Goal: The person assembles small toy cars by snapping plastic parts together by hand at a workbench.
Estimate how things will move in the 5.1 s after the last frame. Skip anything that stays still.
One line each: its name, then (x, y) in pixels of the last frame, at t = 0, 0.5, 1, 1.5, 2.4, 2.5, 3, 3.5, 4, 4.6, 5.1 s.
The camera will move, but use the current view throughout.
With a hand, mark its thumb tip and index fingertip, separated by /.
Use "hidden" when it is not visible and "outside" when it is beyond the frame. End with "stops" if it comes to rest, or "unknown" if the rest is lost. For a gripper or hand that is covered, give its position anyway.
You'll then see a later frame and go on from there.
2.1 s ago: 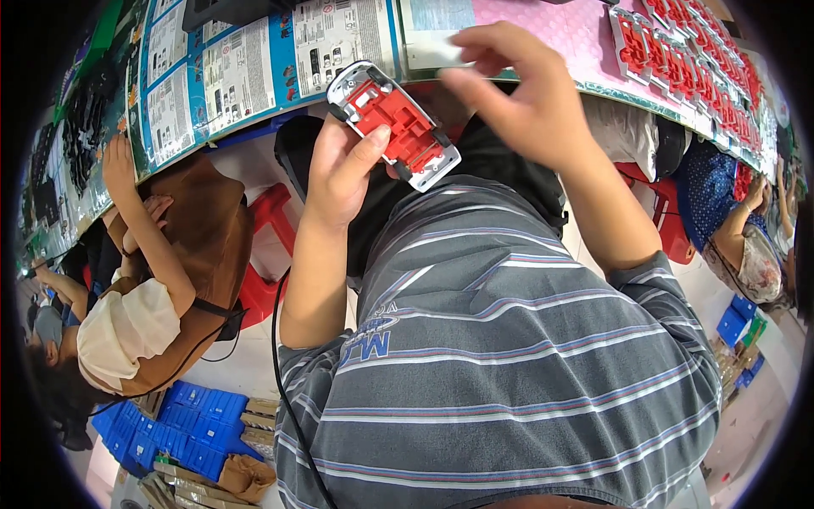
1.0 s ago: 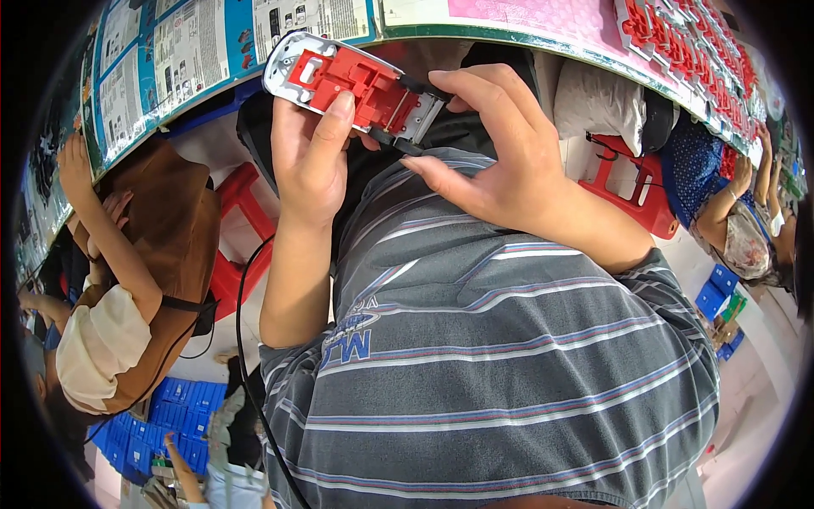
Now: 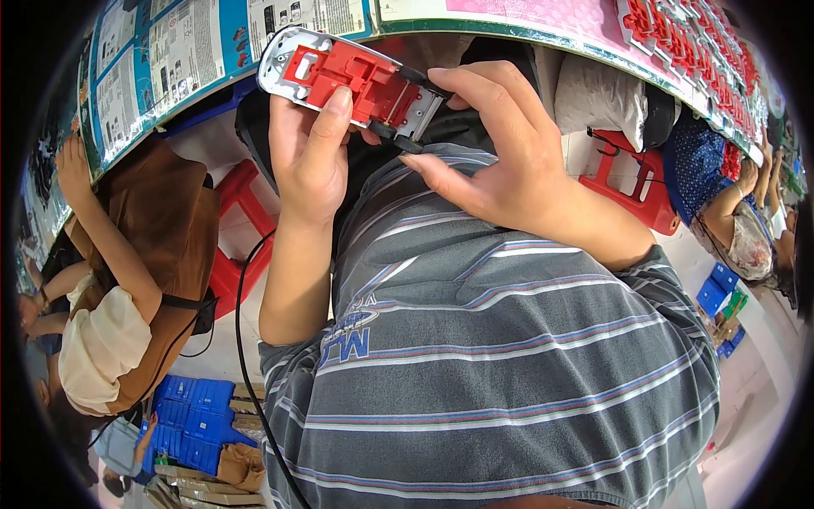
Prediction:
red and white toy car body: (351, 84) (350, 85) (351, 86) (351, 86) (361, 83) (362, 84) (363, 82) (367, 82) stops
metal axle with black wheels: (397, 103) (396, 103) (398, 103) (398, 103) (408, 97) (425, 103) (417, 97) (415, 97) (421, 102) (417, 99) (412, 102)
metal axle with black wheels: (424, 117) (423, 116) (424, 118) (424, 118) (432, 111) (433, 110) (438, 106) (439, 107) (444, 103) stops
left hand: (338, 93)/(329, 54) (331, 96)/(322, 56) (337, 101)/(330, 58) (335, 94)/(324, 56) (357, 96)/(340, 57) (356, 92)/(338, 57) (359, 94)/(337, 58) (363, 93)/(344, 58) stops
right hand: (421, 157)/(433, 75) (423, 153)/(435, 76) (425, 157)/(434, 77) (424, 157)/(435, 77) (414, 135)/(422, 60) (430, 140)/(441, 62) (432, 138)/(433, 63) (429, 135)/(433, 63) (435, 135)/(433, 64) (420, 135)/(427, 64) (422, 148)/(429, 63)

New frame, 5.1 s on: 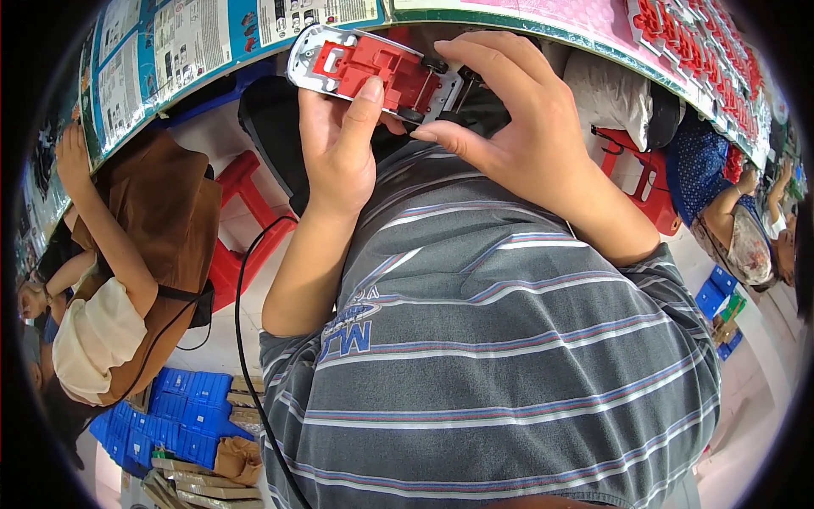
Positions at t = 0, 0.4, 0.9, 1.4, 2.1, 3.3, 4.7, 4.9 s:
red and white toy car body: (376, 74) (378, 72) (319, 35) (363, 45) (363, 46) (378, 54) stops
metal axle with black wheels: (422, 90) (439, 83) hidden hidden hidden hidden hidden hidden
metal axle with black wheels: hidden hidden hidden hidden outside (436, 70) (429, 72) (435, 70)
left hand: (370, 85)/(354, 50) (366, 84)/(350, 45) (297, 43)/(296, 14) (350, 50)/(345, 24) (350, 53)/(350, 24) (372, 61)/(356, 29) stops
right hand: (432, 137)/(443, 51) (441, 123)/(455, 49) unknown

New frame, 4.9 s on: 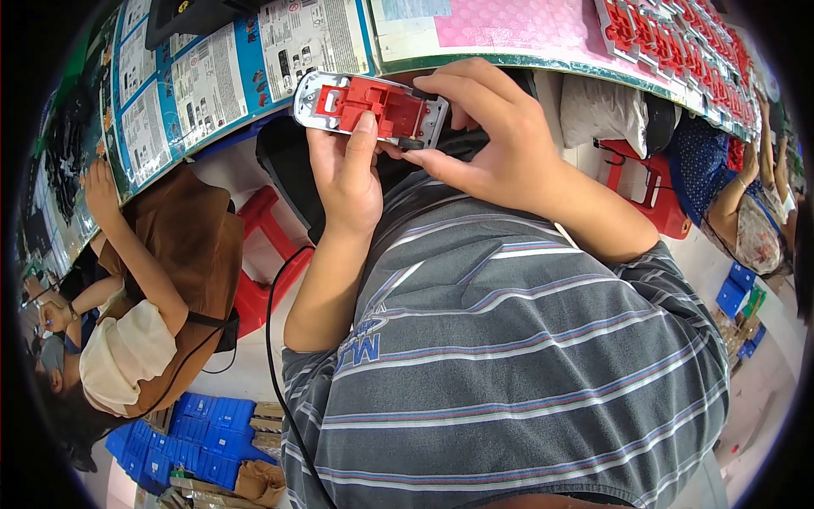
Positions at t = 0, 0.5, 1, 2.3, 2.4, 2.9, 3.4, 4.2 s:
red and white toy car body: (370, 108) (389, 102) (396, 106) (428, 105) (423, 108) (416, 115) (416, 122) (411, 124)
metal axle with black wheels: (417, 120) (368, 97) (358, 100) (393, 93) (393, 98) (387, 103) stops
metal axle with black wheels: hidden hidden hidden (421, 99) (417, 103) (408, 110) (438, 114) (427, 112)
left hand: (364, 119)/(350, 84) (415, 135)/(394, 108) (386, 124)/(378, 96) (431, 133)/(408, 84) (432, 137)/(406, 91) (430, 141)/(398, 94) (407, 133)/(402, 96) (430, 141)/(405, 95)
right hand: (422, 155)/(422, 85) (375, 131)/(376, 66) (507, 54)/(495, 34) (423, 138)/(444, 66) (418, 144)/(437, 73) (413, 148)/(425, 80) (447, 127)/(453, 77) (438, 125)/(439, 83)

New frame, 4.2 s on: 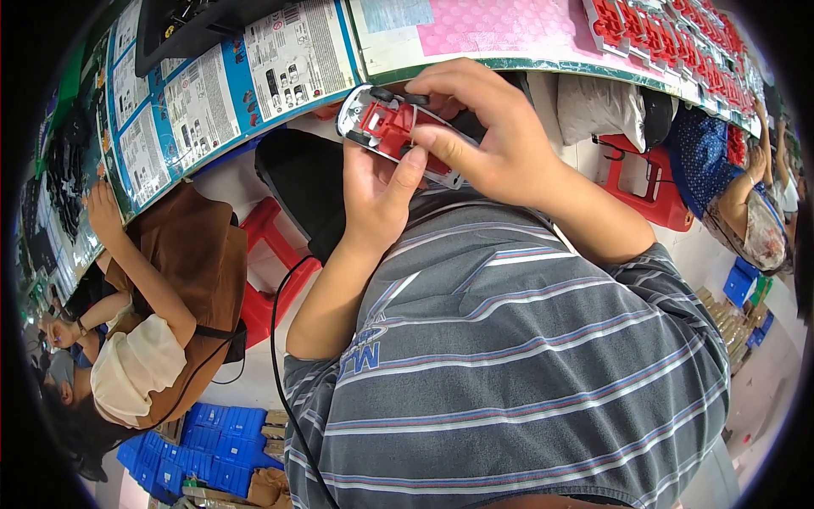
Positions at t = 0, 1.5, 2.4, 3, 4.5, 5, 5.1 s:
red and white toy car body: (399, 134) (49, 196) hidden hidden hidden hidden hidden
red and white toy car body: (605, 22) (605, 22) (587, 16) (581, 0) (352, 70) (332, 54) (338, 64)
metal axle with black wheels: hidden hidden hidden hidden outside (391, 51) (390, 64)
left hand: (419, 150)/(393, 105) (119, 144)/(123, 142) (122, 171)/(121, 160) (373, 70)/(374, 60) (364, 65)/(362, 36) (333, 46)/(337, 13) (341, 55)/(343, 20)
right hand: (424, 134)/(424, 92) (506, 63)/(510, 34) (569, 5)/outside (570, 12)/outside outside (411, 37)/(405, 17) (410, 53)/(403, 32)

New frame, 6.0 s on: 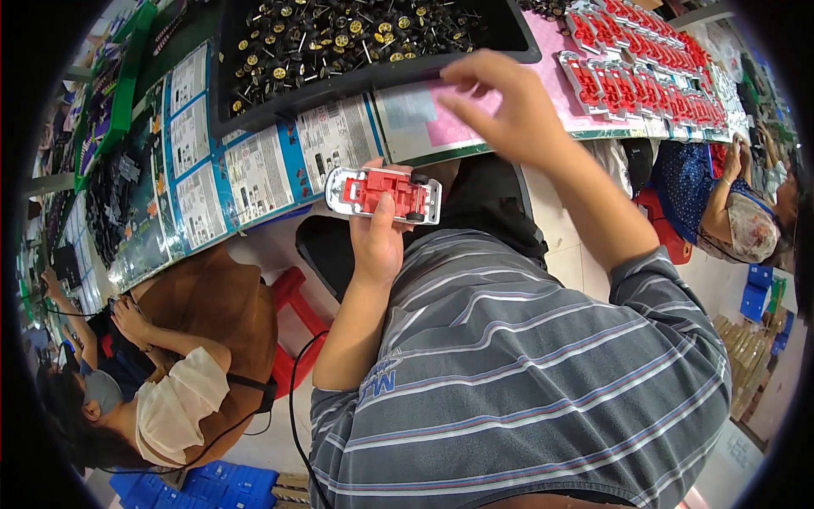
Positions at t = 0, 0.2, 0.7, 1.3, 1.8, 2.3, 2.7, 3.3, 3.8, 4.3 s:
metal axle with black wheels: hidden (423, 20) (449, 18) (443, 158) (440, 200) (439, 205) (441, 204) (437, 205) (547, 38) hidden
left hand: (382, 197)/(379, 161) (384, 197)/(381, 160) (381, 188)/(379, 153) (380, 194)/(373, 156) (388, 209)/(371, 164) (392, 215)/(368, 171) unknown
right hand: (446, 105)/(452, 81) (430, 28)/(430, 15) (443, 26)/(454, 16) (452, 187)/(460, 152) (450, 228)/(441, 186) (451, 230)/(434, 185) (451, 232)/(436, 178) (449, 235)/(431, 176) (525, 57)/(543, 30) (451, 30)/(437, 12)

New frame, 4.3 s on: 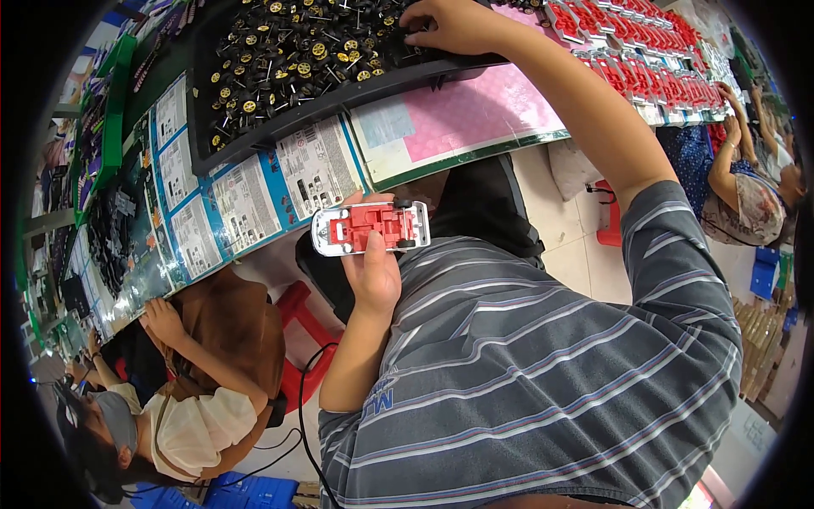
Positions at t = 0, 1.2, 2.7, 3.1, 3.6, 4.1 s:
metal axle with black wheels: hidden (424, 215) (420, 228) stops
right hand: (420, 40)/(405, 22) (425, 256)/(424, 202) (431, 258)/(410, 201) (431, 258)/(412, 203) stops

